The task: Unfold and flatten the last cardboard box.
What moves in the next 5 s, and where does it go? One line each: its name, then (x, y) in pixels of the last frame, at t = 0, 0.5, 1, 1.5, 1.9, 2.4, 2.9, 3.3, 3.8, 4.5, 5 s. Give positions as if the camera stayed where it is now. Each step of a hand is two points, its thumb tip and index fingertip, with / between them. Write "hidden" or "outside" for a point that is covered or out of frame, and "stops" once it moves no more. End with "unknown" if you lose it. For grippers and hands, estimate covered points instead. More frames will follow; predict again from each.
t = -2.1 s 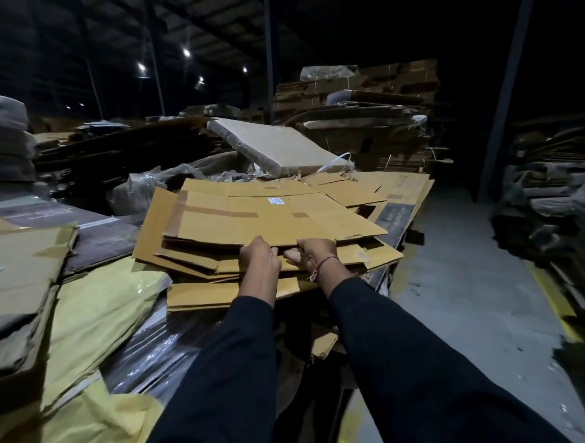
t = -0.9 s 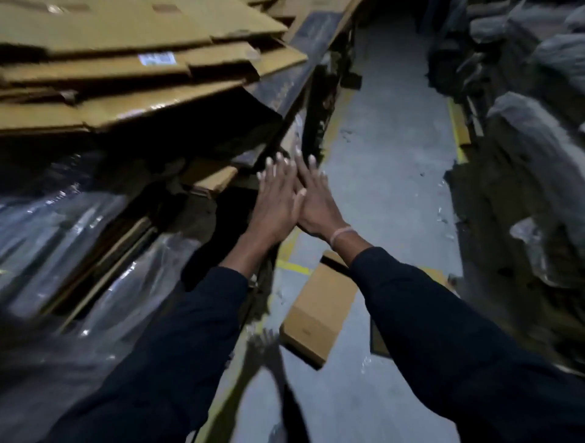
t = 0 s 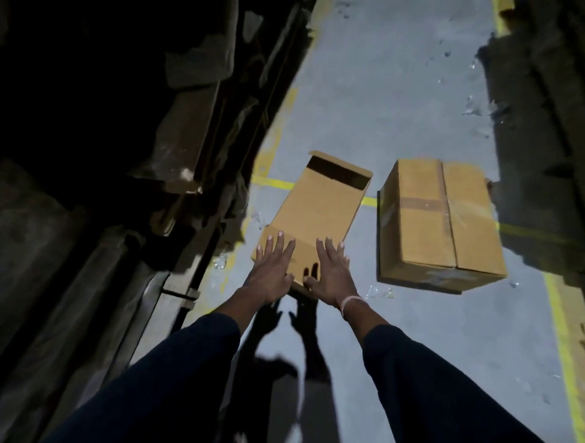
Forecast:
long Crompton cardboard box: (314, 219) (305, 230) (305, 248) (318, 335) (312, 337) (309, 351) (312, 347) (311, 346) (318, 351) (314, 341) (308, 349)
left hand: (290, 269)/(290, 237) (278, 279)/(279, 251) (273, 299)/(283, 290) (288, 406)/(297, 394) (282, 410)/(295, 393) (301, 436)/(305, 388) (302, 366)/(301, 336) (304, 373)/(301, 342) (311, 396)/(307, 352) (269, 367)/(272, 344) (279, 384)/(271, 348)
right hand: (307, 275)/(320, 239) (307, 260)/(311, 255) (308, 309)/(308, 312) (344, 433)/(328, 408) (311, 416)/(301, 391) (299, 424)/(297, 388) (291, 409)/(296, 375) (298, 392)/(311, 380) (372, 400)/(387, 388) (343, 387)/(376, 371) (333, 396)/(378, 386)

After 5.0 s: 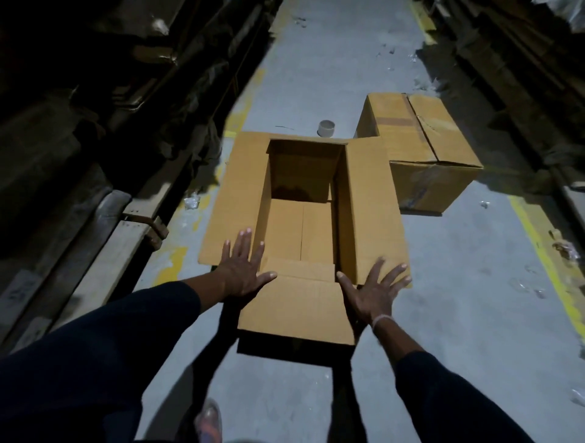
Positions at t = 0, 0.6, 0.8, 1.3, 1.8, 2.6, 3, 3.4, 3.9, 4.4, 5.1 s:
long Crompton cardboard box: (304, 236) (309, 215) (339, 213) (358, 277) (321, 275) (288, 270) (288, 263) (281, 260) (271, 261) (311, 261) (288, 248)
left hand: (274, 273)/(260, 241) (365, 264)/(373, 226) (390, 253)/(409, 194) (335, 296)/(337, 283) (348, 346)/(347, 322) (322, 359)/(335, 305) (327, 359)/(333, 302) (320, 359)/(325, 295) (313, 325)/(304, 272) (354, 327)/(354, 247) (300, 312)/(285, 258)
right hand: (339, 273)/(387, 259) (388, 232)/(368, 250) (410, 211)/(394, 223) (339, 365)/(330, 343) (360, 366)/(360, 347) (352, 328)/(354, 312) (352, 329)/(352, 329) (349, 317)/(343, 327) (338, 316)/(350, 340) (362, 269)/(365, 279) (297, 344)/(288, 332)

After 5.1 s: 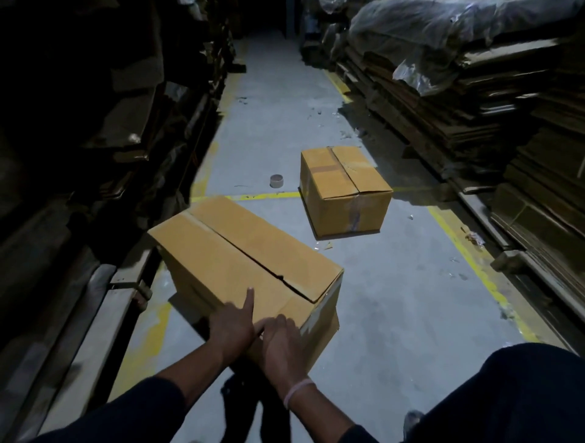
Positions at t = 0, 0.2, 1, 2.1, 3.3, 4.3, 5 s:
long Crompton cardboard box: (249, 274) (248, 278) (249, 282) (273, 373) (255, 389) (257, 394) (254, 381)
strip of clear packing tape: hidden hidden hidden hidden (206, 310) (201, 313) (209, 285)
left hand: (265, 319)/(248, 283) (266, 322)/(249, 285) (270, 323)/(254, 286) (259, 367)/(245, 323) (217, 347)/(215, 335) (190, 306)/(189, 300) (180, 295)/(192, 297)
right hand: (266, 340)/(259, 334) (268, 332)/(279, 325) (293, 273)/(293, 252) (269, 329)/(294, 307) (236, 361)/(258, 317) (242, 385)/(268, 333) (221, 293)/(224, 299)

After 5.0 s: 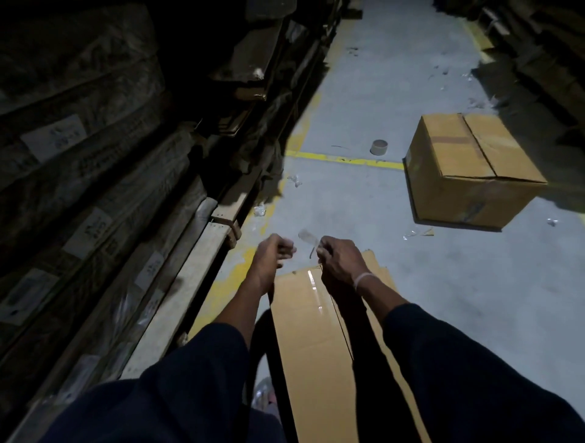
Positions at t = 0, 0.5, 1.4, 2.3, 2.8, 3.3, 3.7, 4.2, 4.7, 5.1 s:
long Crompton cardboard box: (343, 352) (355, 343) (365, 338) (369, 349) stops
strip of clear packing tape: (310, 240) (343, 214) (353, 222) (343, 211) (364, 233) (375, 230) (356, 200) (385, 213) (381, 213) (395, 225)
left hand: (285, 243)/(295, 248) (324, 262)/(320, 265) (348, 271)/(350, 255) (326, 210)/(333, 219) (343, 237)/(355, 238) (379, 231)/(373, 236) (348, 209)/(349, 214) (384, 223)/(383, 214) (383, 219)/(372, 218) (400, 226)/(383, 208)
right hand: (322, 252)/(325, 259) (346, 234)/(343, 240) (357, 232)/(357, 228) (342, 237)/(354, 237) (373, 236)/(380, 240) (384, 233)/(382, 234) (370, 248)/(369, 224) (396, 224)/(389, 208) (401, 226)/(399, 197) (405, 222)/(406, 213)

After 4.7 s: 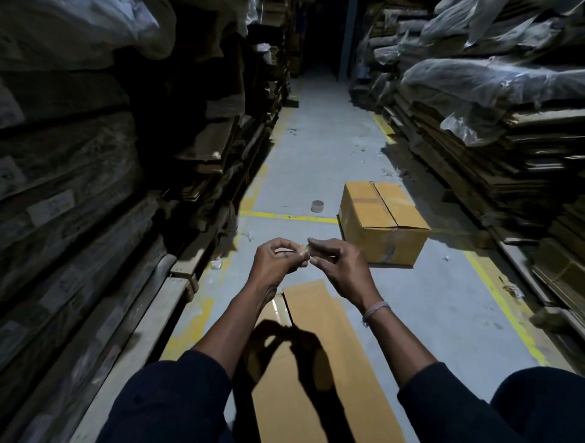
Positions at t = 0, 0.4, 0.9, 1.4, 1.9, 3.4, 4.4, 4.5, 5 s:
long Crompton cardboard box: (311, 364) (311, 364) (318, 381) (315, 381) (314, 383) (340, 363) (382, 329) (383, 318) (345, 319)
strip of clear packing tape: (304, 252) (311, 260) (367, 266) (348, 278) (363, 284) stops
left hand: (305, 255)/(299, 256) (315, 258)/(306, 249) (289, 282)/(283, 272) (265, 305)/(271, 298) (262, 308)/(270, 300) (303, 321)/(303, 309) (324, 288)/(324, 286) (327, 278)/(327, 276) (304, 277)/(303, 276)
right hand: (315, 259)/(313, 241) (318, 256)/(319, 251) (375, 268)/(367, 268) (340, 286)/(347, 279) (295, 331)/(325, 297) (377, 325)/(376, 317) (359, 313)/(361, 291) (374, 306)/(361, 297) (377, 357)/(377, 357)

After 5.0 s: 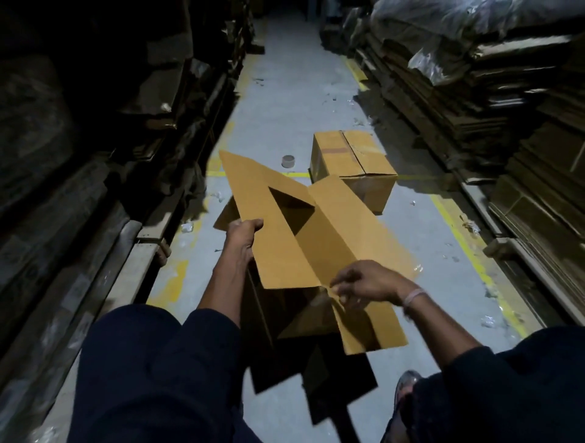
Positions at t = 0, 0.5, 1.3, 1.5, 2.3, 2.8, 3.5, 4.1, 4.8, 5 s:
long Crompton cardboard box: (306, 260) (306, 242) (284, 209) (282, 200) (241, 271) (269, 276) (272, 280) (270, 277) (284, 148) (286, 191)
left hand: (264, 224)/(264, 224) (265, 216)/(278, 225) (259, 234)/(263, 248) (266, 230)/(272, 243) (299, 246)/(299, 264) (270, 294)/(261, 301) (313, 335)/(318, 304) (290, 326)/(304, 293) (330, 215)/(331, 216) (286, 186)/(310, 209)
right hand: (333, 289)/(334, 289) (324, 270)/(316, 260) (313, 232)/(359, 221) (346, 207)/(348, 213) (311, 282)/(308, 282) (348, 317)/(338, 303) (337, 330)/(332, 314) (341, 287)/(363, 291) (346, 181)/(335, 169) (309, 230)/(296, 210)

